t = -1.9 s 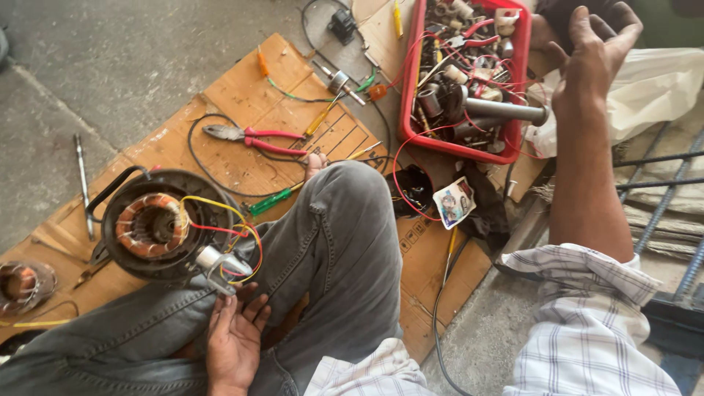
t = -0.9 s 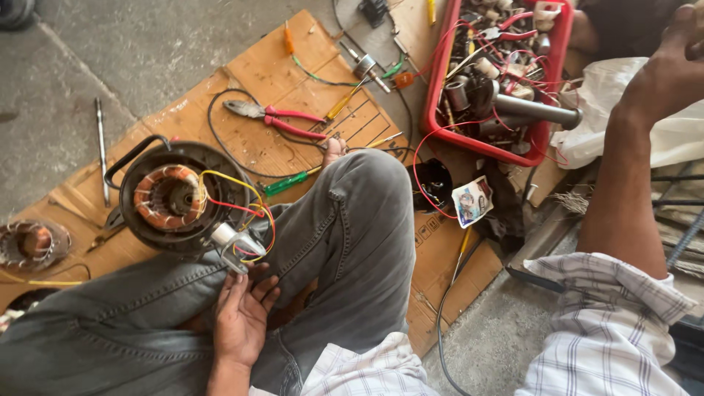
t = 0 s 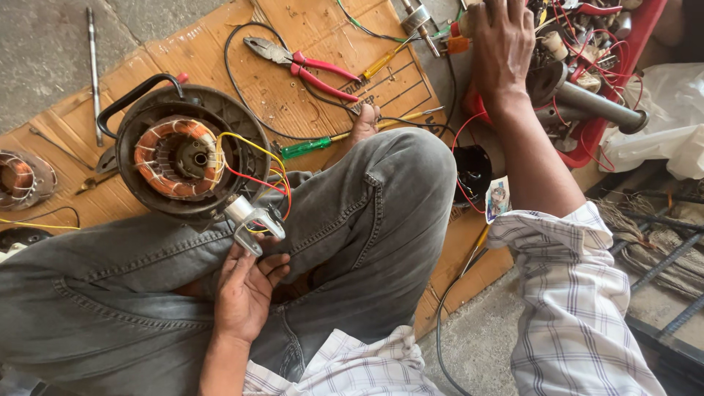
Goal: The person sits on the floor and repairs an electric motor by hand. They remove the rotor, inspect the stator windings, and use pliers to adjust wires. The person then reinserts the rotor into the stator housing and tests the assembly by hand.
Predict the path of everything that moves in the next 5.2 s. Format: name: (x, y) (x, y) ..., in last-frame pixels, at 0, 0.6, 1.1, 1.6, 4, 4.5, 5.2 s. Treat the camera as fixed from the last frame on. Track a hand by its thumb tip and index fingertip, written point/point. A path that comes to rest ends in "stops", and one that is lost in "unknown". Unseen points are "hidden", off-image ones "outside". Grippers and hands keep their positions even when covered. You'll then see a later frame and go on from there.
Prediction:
small oil bottle with red cap: (471, 22) (464, 23) (465, 25) (460, 24) hidden outside (467, 33)
right hand: (483, 27)/(480, 17) (487, 21)/(477, 2) (491, 29)/(478, 11) (484, 26)/(471, 9) outside (477, 10)/outside (475, 40)/(470, 27)

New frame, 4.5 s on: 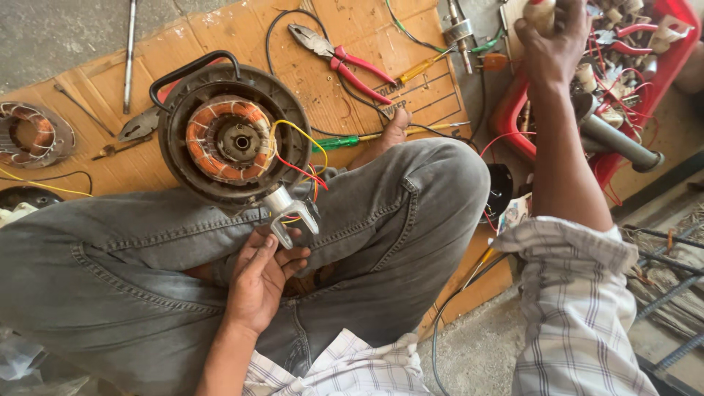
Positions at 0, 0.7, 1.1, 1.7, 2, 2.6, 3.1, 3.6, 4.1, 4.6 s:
small oil bottle with red cap: (539, 13) (503, 49) (527, 21) (501, 4) (488, 7) (491, 15) stops
left hand: (268, 238)/(280, 228) (268, 240)/(279, 227) (267, 238)/(279, 226) (262, 246)/(272, 241) (254, 249)/(265, 242) (249, 253)/(255, 257) (292, 263)/(280, 256) (324, 218)/(297, 174) (320, 214)/(296, 187) (303, 196)/(280, 161)
right hand: (521, 28)/(550, 2) (516, 57)/(514, 43) (524, 37)/(542, 10) (485, 17)/outside (461, 30)/(483, 0) (298, 170)/(289, 125) (330, 136)/(328, 96) (328, 128)/(334, 65) (581, 55)/(576, 47) (622, 61)/(632, 52)

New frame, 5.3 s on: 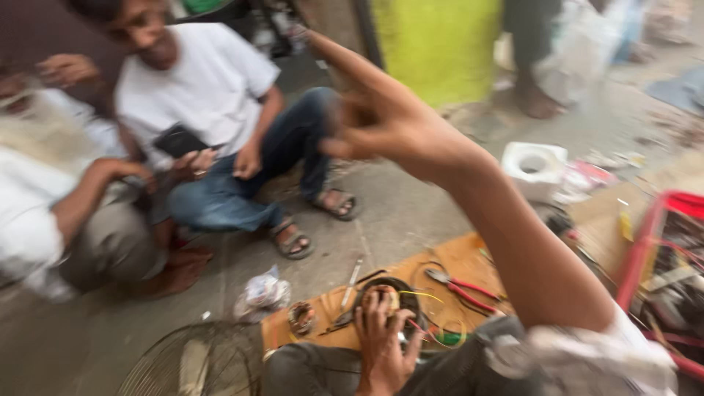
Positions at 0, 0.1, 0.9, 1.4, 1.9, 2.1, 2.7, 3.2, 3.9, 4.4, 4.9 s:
black motor housing with copper stator: (385, 305) (385, 305) (385, 305) (385, 305) (385, 305) (385, 305) (385, 313) (385, 313) (379, 320) (371, 320) (371, 320)
left hand: (420, 331)/(408, 313) (422, 336)/(410, 315) (418, 328)/(407, 309) (415, 334)/(404, 313) (422, 337)/(409, 317) (423, 337)/(410, 316) (384, 343)/(381, 312) (381, 341)/(380, 315) (379, 351)/(376, 323) outside/(338, 364) outside/(344, 384)
right hand: (341, 158)/(328, 48) (279, 124)/outside (611, 238)/(619, 217) (584, 248)/(580, 221) (641, 263)/(572, 217) (633, 262)/(568, 219) (398, 334)/(385, 305) (393, 339)/(383, 314) (392, 344)/(381, 315) (444, 286)/(448, 268) (448, 284)/(462, 266)

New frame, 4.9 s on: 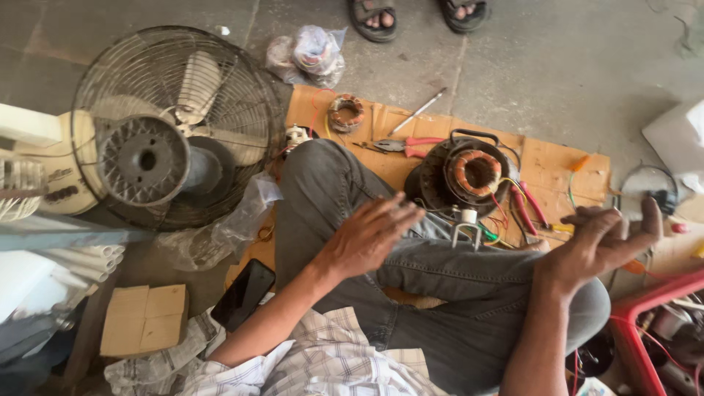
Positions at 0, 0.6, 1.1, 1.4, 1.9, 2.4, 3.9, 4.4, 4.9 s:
black motor housing with copper stator: (471, 174) (471, 174) (471, 174) (471, 174) (471, 174) (467, 170) (489, 144) (489, 144) (480, 154)
silver rotor with shaft: (625, 226) (625, 226) (625, 226) (625, 226) (632, 228) (677, 203) (559, 172) (360, 139) (339, 118)
left hand: (400, 233)/(421, 210) (423, 219)/(423, 182) (426, 220)/(425, 180) (414, 209)/(404, 169) (426, 183)/(406, 153) (449, 174)/(437, 138) (501, 191)/(485, 118) (356, 142)/(390, 137) (323, 121)/(358, 118)
right hand: (608, 210)/(640, 205) (584, 203)/(631, 189) (592, 205)/(635, 187) (634, 211)/(677, 207) (612, 227)/(649, 219) (700, 211)/(671, 197) (570, 174)/(533, 173) (510, 186)/(501, 170) (502, 186)/(474, 175)

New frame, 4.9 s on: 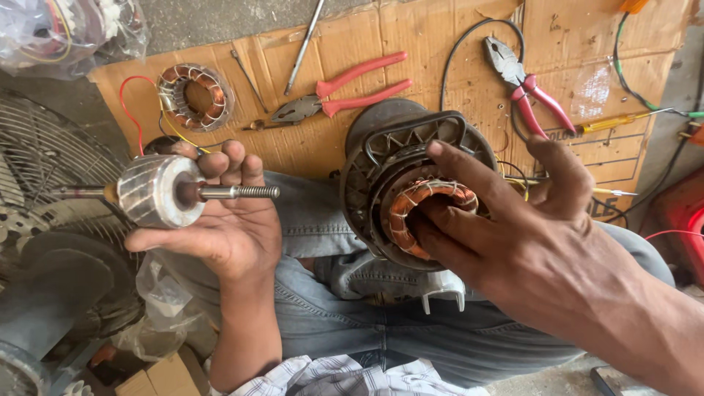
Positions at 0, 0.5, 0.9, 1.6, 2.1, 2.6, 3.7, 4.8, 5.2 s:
black motor housing with copper stator: (420, 200) (405, 205) (407, 198) (413, 195) (415, 197) (415, 193) (419, 196) (414, 181) (414, 181)
silver rotor with shaft: (162, 191) (186, 180) (192, 174) (189, 170) (190, 168) (188, 164) (192, 168) (187, 191) (199, 194)
left hand: (130, 241)/(197, 161) (150, 230)/(211, 145) (153, 223)/(218, 143) (152, 215)/(215, 142) (150, 213)/(217, 141) (152, 210)/(213, 139) (152, 212)/(216, 142) (134, 226)/(226, 176) (144, 217)/(241, 176)
right hand: (470, 241)/(420, 227) (449, 233)/(407, 222) (452, 230)/(413, 215) (452, 231)/(412, 226) (453, 237)/(411, 231) (453, 240)/(413, 228) (467, 241)/(411, 235) (631, 66)/(643, 66) (572, 76)/(576, 72)

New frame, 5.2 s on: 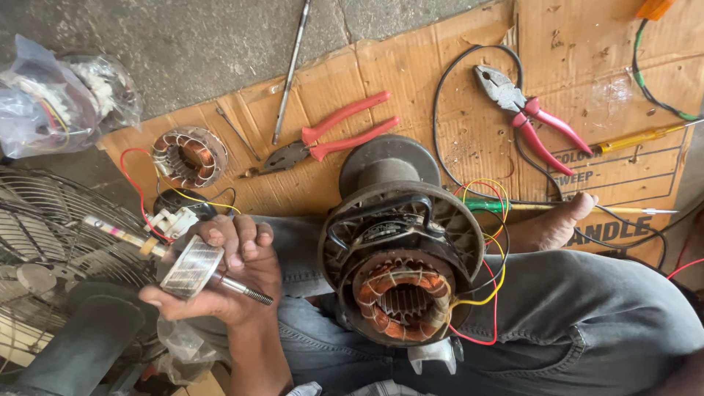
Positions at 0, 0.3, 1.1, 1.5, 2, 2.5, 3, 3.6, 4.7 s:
black motor housing with copper stator: (401, 275) (401, 275) (401, 275) (401, 275) (391, 293) (392, 277) (391, 287) (379, 300) (379, 300)
silver rotor with shaft: (192, 267) (204, 264) (258, 386) (288, 362) (229, 307) (240, 305) (234, 315) (294, 315) (296, 320)
left hand: (139, 310)/(226, 253) (155, 308)/(230, 237) (316, 375)/(274, 317) (328, 369)/(283, 311) (228, 359)/(238, 256) (241, 356)/(243, 253) (237, 370)/(241, 259) (332, 332)/(272, 291) (328, 330)/(279, 284)
right hand: (603, 80)/(609, 75) (642, 121)/(651, 113) outside outside/(263, 356) (352, 385)/(443, 351) (399, 376)/(396, 315) (379, 376)/(408, 309) outside/(398, 383) outside

